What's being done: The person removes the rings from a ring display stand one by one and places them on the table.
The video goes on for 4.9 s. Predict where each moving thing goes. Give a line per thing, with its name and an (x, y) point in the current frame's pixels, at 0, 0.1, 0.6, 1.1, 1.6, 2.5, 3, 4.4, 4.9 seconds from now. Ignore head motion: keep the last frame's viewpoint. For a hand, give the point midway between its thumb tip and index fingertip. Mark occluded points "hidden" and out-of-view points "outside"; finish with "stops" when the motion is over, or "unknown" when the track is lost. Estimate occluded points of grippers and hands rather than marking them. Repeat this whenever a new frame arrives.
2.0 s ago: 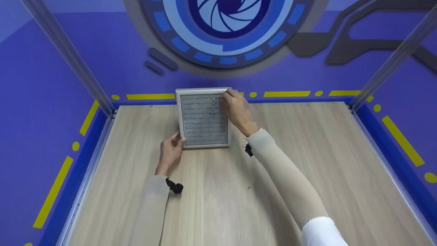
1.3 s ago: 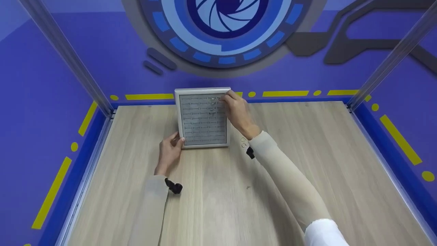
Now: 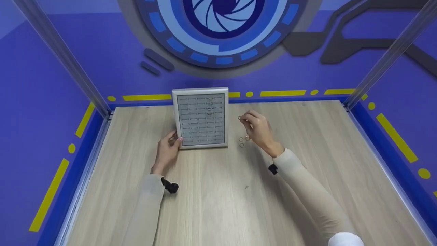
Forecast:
small metal ring: (240, 118) (240, 119) (244, 128) (247, 139) (248, 144) (249, 145) (249, 145) hidden hidden
right hand: (243, 122) (244, 124) (248, 134) (251, 142) (252, 146) (251, 148) (251, 148) (228, 123) (217, 118)

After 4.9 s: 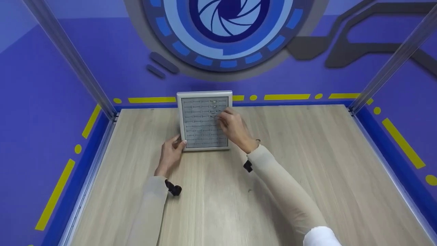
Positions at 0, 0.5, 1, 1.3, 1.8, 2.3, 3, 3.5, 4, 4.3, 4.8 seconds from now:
small metal ring: (214, 117) (213, 116) (214, 116) (214, 116) (216, 118) (222, 120) (234, 127) (246, 133) (255, 137) (257, 142) (259, 147)
right hand: (220, 121) (217, 119) (217, 119) (217, 120) (219, 122) (225, 125) (238, 131) (250, 137) (260, 141) (261, 146) (262, 150)

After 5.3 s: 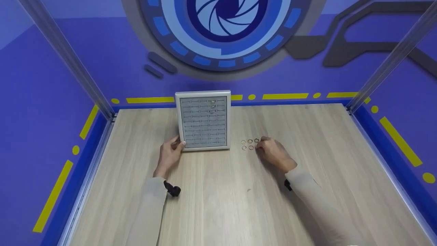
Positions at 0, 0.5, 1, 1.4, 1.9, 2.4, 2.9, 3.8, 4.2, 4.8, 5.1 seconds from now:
small metal ring: (212, 112) (212, 112) (212, 112) (212, 112) (212, 112) (212, 111) (212, 112) (212, 112) (215, 113) (224, 117) (229, 122)
right hand: (259, 150) (260, 149) (251, 137) (238, 126) (221, 117) (214, 113) (215, 114) (215, 115) (218, 117) (227, 120) (232, 125)

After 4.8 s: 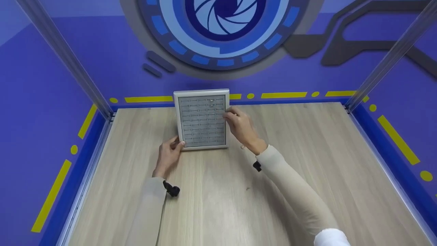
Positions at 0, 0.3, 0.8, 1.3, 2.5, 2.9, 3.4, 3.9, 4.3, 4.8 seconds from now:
small metal ring: (223, 116) (227, 121) (237, 132) (242, 141) (244, 153) stops
right hand: (226, 119) (231, 124) (240, 136) (244, 146) (247, 157) (247, 156) (240, 137) (223, 113) (215, 108) (214, 108)

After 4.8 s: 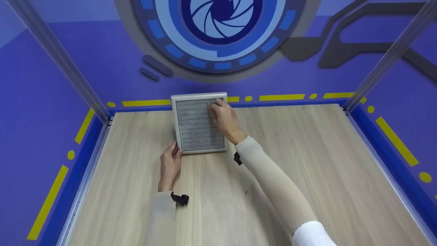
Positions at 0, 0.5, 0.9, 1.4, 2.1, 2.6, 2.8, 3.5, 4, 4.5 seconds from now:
small metal ring: (210, 108) (210, 108) (212, 109) (223, 119) (244, 141) (247, 149) (248, 150) (249, 156) stops
right hand: (212, 111) (213, 112) (214, 113) (225, 123) (247, 146) (250, 155) (251, 157) stops

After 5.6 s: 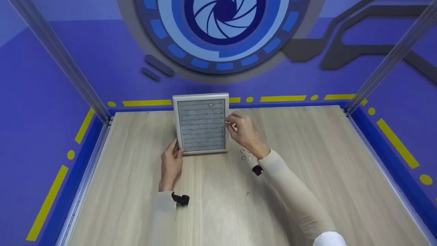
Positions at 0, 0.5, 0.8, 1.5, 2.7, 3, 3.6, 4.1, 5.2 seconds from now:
small metal ring: (211, 105) (211, 105) (211, 105) (210, 104) (212, 106) (215, 109) (228, 121) (247, 129) (258, 157)
right hand: (228, 125) (218, 112) (215, 109) (213, 108) (216, 110) (219, 113) (232, 124) (251, 135) (262, 159)

